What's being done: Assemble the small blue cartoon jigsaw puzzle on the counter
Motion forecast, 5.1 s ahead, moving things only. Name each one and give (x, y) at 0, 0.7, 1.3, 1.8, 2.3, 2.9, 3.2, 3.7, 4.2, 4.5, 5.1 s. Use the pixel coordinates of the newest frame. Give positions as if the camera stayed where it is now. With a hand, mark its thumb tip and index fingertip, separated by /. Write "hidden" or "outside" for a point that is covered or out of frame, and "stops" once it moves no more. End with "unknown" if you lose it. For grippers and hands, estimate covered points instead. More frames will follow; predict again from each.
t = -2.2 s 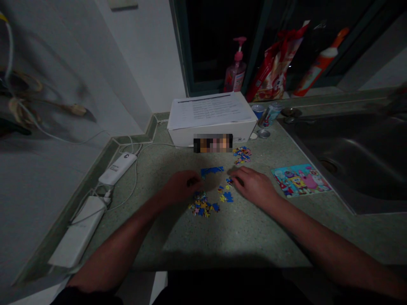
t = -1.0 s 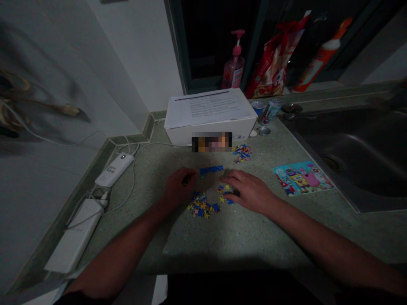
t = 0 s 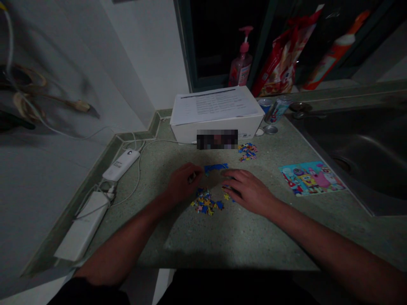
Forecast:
left hand: (199, 174)/(203, 174) (205, 192)/(209, 192) (201, 183)/(200, 186) (204, 190)/(209, 191) (207, 188)/(209, 181) (202, 188)/(205, 187) (202, 188)/(206, 185) (205, 183)/(207, 179) (206, 185)/(209, 180) (205, 182)/(207, 178) (208, 185)/(210, 180)
right hand: (225, 188)/(221, 186) (225, 187)/(221, 185) (227, 184)/(222, 183) (227, 184)/(222, 182) (227, 184)/(222, 182) (227, 183)/(222, 181) (228, 184)/(222, 182) (224, 183)/(219, 179) (216, 180)/(213, 181) stops

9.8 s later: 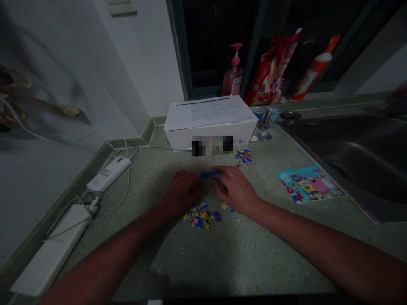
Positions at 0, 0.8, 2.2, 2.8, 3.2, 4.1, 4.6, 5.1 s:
left hand: (199, 186)/(202, 186) (199, 187)/(202, 187) (199, 188)/(203, 185) (201, 189)/(200, 186) (201, 188)/(201, 186) (199, 188)/(202, 188) (189, 178)/(192, 177) (182, 167)/(183, 168)
right hand: (216, 184)/(210, 180) (211, 191)/(205, 186) (211, 192)/(203, 186) (212, 191)/(205, 186) (212, 191)/(205, 186) (210, 192)/(205, 187) (221, 176)/(213, 169) (227, 173)/(219, 167)

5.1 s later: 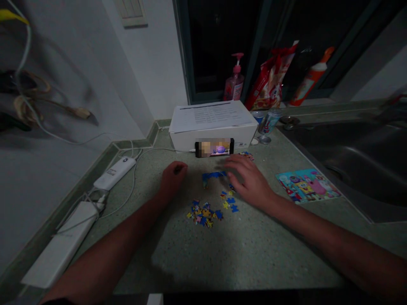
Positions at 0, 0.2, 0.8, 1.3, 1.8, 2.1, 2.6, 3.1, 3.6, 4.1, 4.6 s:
right hand: (229, 173)/(222, 168) (228, 179)/(220, 174) (226, 185)/(219, 181) (220, 199)/(216, 197) (210, 216)/(207, 214) (213, 218)/(211, 215) (214, 218)/(210, 208) (215, 218)/(212, 210) (216, 218)/(209, 208) (216, 217)/(210, 208) (216, 216)/(212, 210)

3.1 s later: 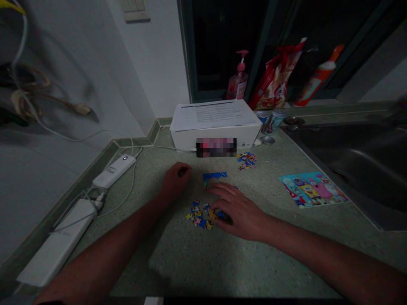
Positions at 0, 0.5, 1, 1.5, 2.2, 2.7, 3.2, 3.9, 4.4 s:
orange-yellow puzzle piece: (212, 213) (212, 213) (212, 213) (213, 212) (213, 207) (207, 194) stops
right hand: (215, 220)/(212, 212) (215, 220)/(209, 210) (216, 219)/(210, 210) (216, 218)/(212, 211) (215, 212)/(213, 205) (208, 198)/(207, 191) stops

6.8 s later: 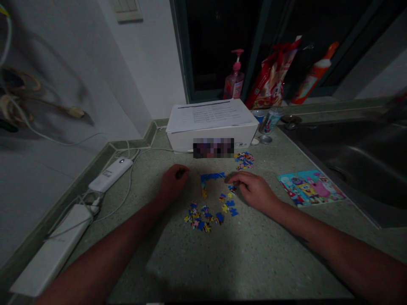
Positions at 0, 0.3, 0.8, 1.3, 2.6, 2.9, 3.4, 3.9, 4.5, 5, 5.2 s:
left hand: (187, 172)/(188, 173) (187, 173)/(188, 173) (186, 173)/(188, 173) (187, 173)/(188, 172) (187, 173)/(188, 172) (187, 173)/(188, 172) (187, 173)/(188, 173) (187, 173)/(188, 173) (196, 183)/(198, 177) (205, 197)/(209, 185) (205, 200)/(210, 192)
right hand: (241, 185)/(227, 185) (240, 186)/(227, 187) (239, 188)/(227, 189) (239, 187)/(227, 188) (228, 192)/(220, 192) (237, 190)/(225, 192) (241, 187)/(228, 188) (241, 188)/(228, 187) (239, 187)/(226, 184) (237, 186)/(223, 178) (237, 186)/(223, 178)

